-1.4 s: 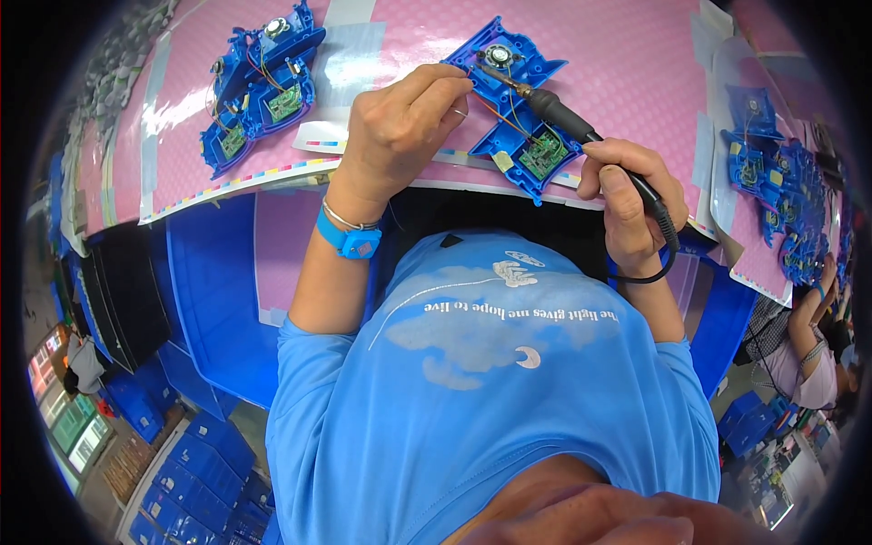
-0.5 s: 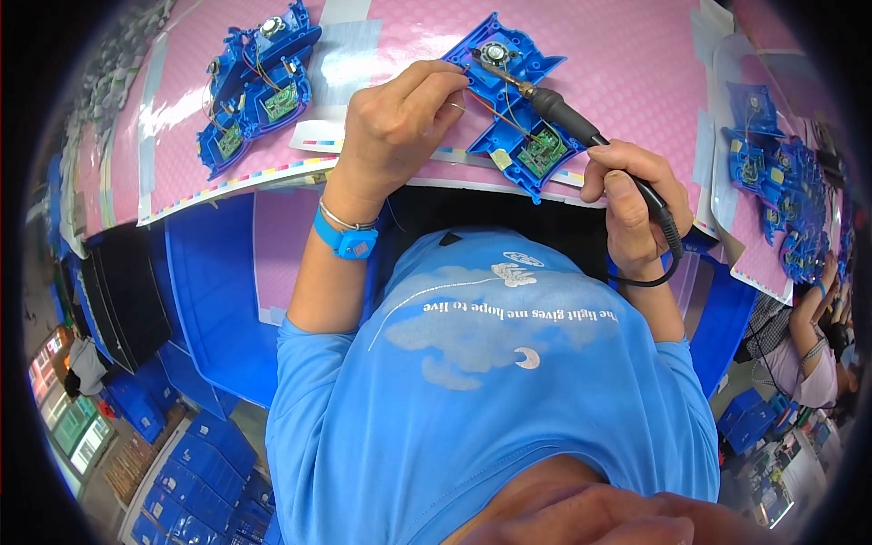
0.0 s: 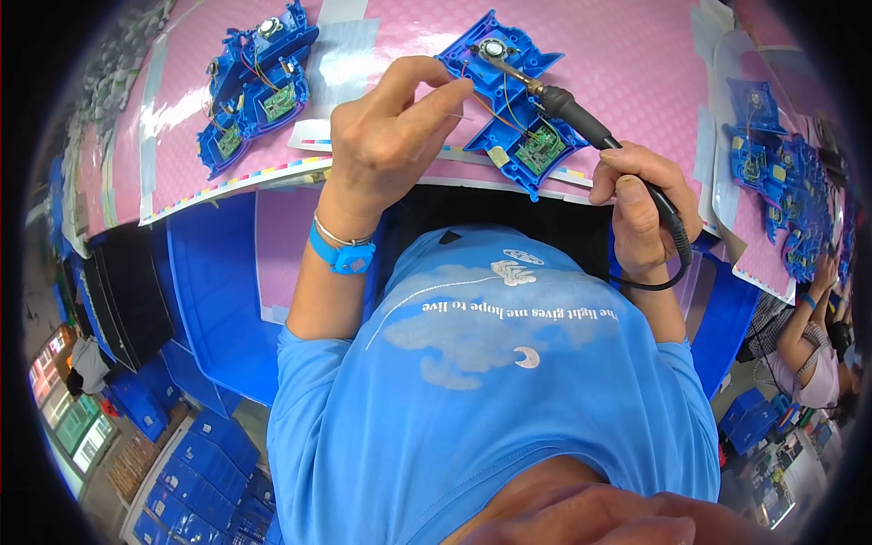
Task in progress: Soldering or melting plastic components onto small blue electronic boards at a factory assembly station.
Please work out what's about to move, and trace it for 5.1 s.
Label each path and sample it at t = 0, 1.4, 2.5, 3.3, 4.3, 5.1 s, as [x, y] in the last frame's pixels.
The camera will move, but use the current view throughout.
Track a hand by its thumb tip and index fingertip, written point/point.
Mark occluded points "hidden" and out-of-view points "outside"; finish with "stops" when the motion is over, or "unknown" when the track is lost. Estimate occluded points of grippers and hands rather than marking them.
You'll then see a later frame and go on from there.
black soldering iron: [586, 125] [595, 126] [656, 114] [579, 132] [607, 89] [405, 51]
thin solder wire: [458, 117] [484, 116] hidden hidden hidden hidden
blue housing with circuit board and speaker: [510, 104] [510, 104] [513, 86] [237, 75] stops
blue housing with circuit board and speaker: hidden hidden hidden [749, 139] [749, 139] [515, 7]
blue housing with circuit board and speaker: hidden hidden hidden hidden [726, 163] [535, 115]
blue curved cover with purple rim: hidden hidden hidden hidden [767, 177] [588, 60]
large bunch of blue housings: [773, 174] [773, 174] [773, 174] [773, 174] [770, 163] [651, 69]
left hand: [449, 103]/[463, 86] [474, 101]/[487, 83] [457, 103]/[489, 84] [245, 107]/[241, 91] [599, 139]/[603, 117] [437, 79]/[433, 53]
right hand: [622, 180]/[608, 152] [630, 181]/[616, 154] [690, 185]/[682, 154] [558, 153]/[568, 124] [795, 151]/[807, 159] [663, 52]/[682, 59]

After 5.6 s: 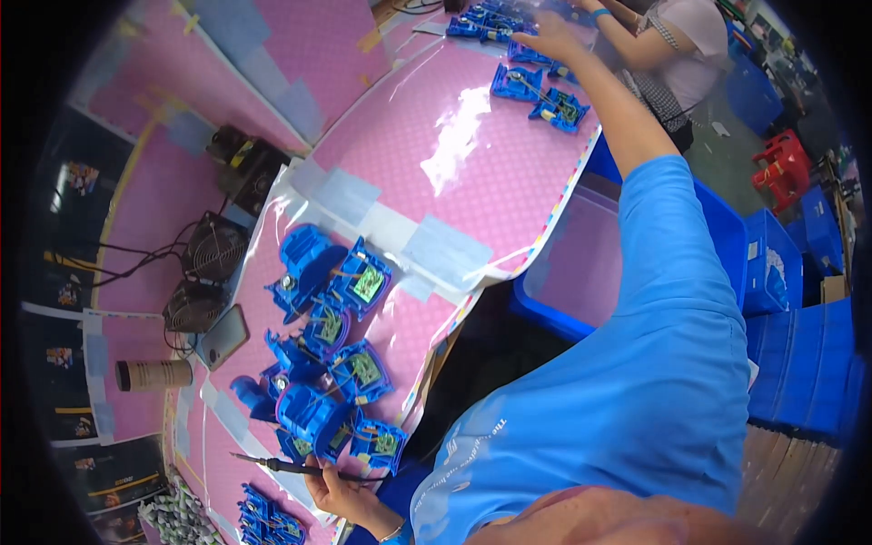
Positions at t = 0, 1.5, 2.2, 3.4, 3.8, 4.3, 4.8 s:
black soldering iron: [297, 469] [307, 493] [311, 407] [306, 361] [342, 438] [336, 437] [333, 445]
blue housing with circuit board and speaker: [277, 420] [277, 420] [277, 420] [334, 454] [336, 458] stops
blue housing with circuit board and speaker: [354, 435] [354, 435] [354, 435] [288, 389] [302, 404] stops
blue curved cover with purple rim: [312, 414] [312, 414] [312, 414] [283, 372] stops
small bunch of blue housings: [541, 82] [367, 218] stops
left hand: [323, 464]/[309, 457] [343, 486]/[321, 475] [325, 485]/[306, 477] [325, 450]/[312, 439] [348, 476]/[337, 470] [336, 471]/[324, 463] [323, 496]/[300, 484]
right hand: [511, 39]/[524, 15] [363, 425]/[321, 431] [364, 435]/[329, 439] [343, 373]/[317, 387] [396, 468]/[356, 462] [398, 473]/[350, 460] [375, 454]/[355, 454]

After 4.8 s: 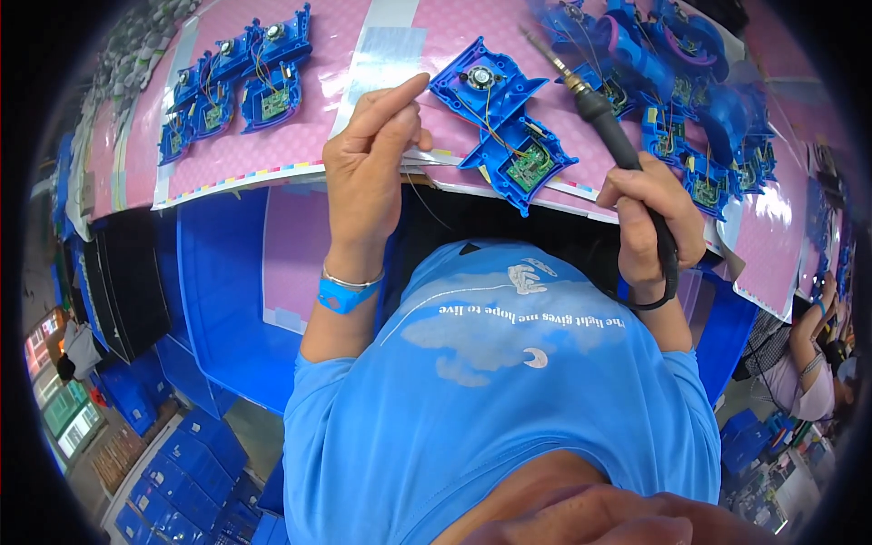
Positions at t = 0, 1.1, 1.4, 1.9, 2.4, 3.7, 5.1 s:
black soldering iron: [610, 134] [568, 155] [588, 154] [557, 143] stops
thin solder wire: [413, 184] [454, 93] [449, 89] [442, 95] [443, 94] [437, 127] [454, 139]
left hand: [419, 115]/[420, 72] [451, 99]/[450, 70] [442, 99]/[434, 61] [431, 105]/[424, 61] [436, 104]/[430, 61] [420, 125]/[433, 93] [450, 122]/[450, 110]
right hand: [624, 202]/[616, 172] [585, 197]/[573, 170] [605, 210]/[600, 172] [586, 187]/[572, 154] [578, 182]/[565, 150] [581, 181]/[568, 148] [586, 184]/[575, 147]

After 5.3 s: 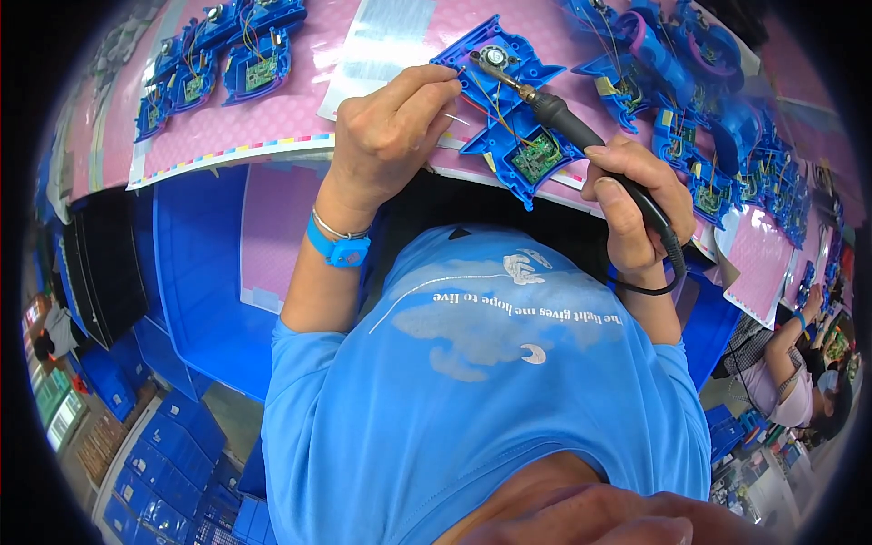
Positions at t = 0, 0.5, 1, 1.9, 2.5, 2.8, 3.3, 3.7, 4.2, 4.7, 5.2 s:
black soldering iron: [575, 129] [591, 136] [589, 137] [599, 134] [607, 137] [633, 132] [672, 156] [658, 122] [613, 93] [629, 99] [596, 47]
thin solder wire: [456, 119] [468, 118] [478, 125] [477, 118] [476, 124] [458, 157] hidden hidden hidden hidden hidden
blue housing with circuit board and speaker: [512, 110] [512, 110] [512, 110] [512, 110] [512, 110] [510, 107] [329, 27] [249, 23] stops
blue housing with circuit board and speaker: [610, 61] [610, 61] [610, 61] [610, 61] [610, 61] [610, 61] [610, 61] [610, 61] [562, 64] [506, 103] [506, 96]
blue curved cover with purple rim: [657, 53] [657, 53] [657, 53] [657, 53] [657, 53] [657, 53] [657, 53] [657, 53] [631, 68] [572, 72] [574, 71]
left hand: [451, 100]/[453, 89] [457, 107]/[470, 86] [467, 108]/[486, 87] [468, 109]/[483, 85] [467, 111]/[481, 88] [464, 156]/[486, 125] [293, 38]/[314, 22] [262, 16]/outside [518, 81]/[542, 57] [469, 161]/[484, 111] [468, 126]/[499, 106]
right hand: [600, 186]/[593, 143] [614, 195]/[610, 153] [611, 191]/[607, 160] [617, 192]/[617, 161] [626, 200]/[625, 160] [651, 192]/[650, 152] [681, 218]/[686, 181] [632, 151]/[648, 127] [573, 147]/[593, 110] [583, 151]/[605, 122] [565, 98]/[578, 46]

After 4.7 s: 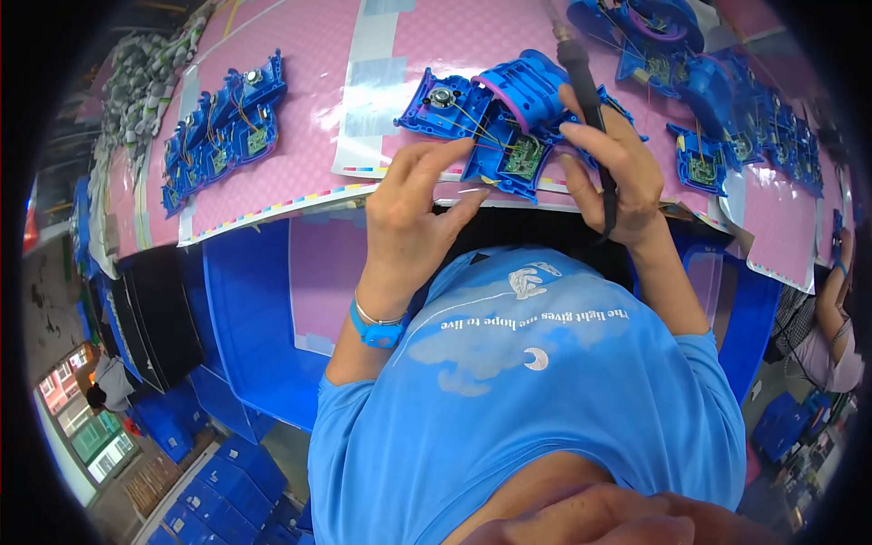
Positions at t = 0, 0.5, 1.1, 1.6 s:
black soldering iron: [585, 95] [543, 58] [606, 84] [572, 99]
thin solder wire: hidden hidden [468, 176] [430, 129]
blue housing with circuit board and speaker: [477, 132] [480, 126] [492, 131] [499, 135]
blue curved cover with purple rim: [526, 89] [533, 86] [565, 54] [565, 49]
left hand: [466, 189]/[465, 143] [460, 159]/[478, 135] [457, 168]/[461, 142] [431, 150]/[430, 120]
right hand: [563, 157]/[564, 124] [533, 113]/[527, 62] [591, 149]/[600, 103] [558, 180]/[568, 137]

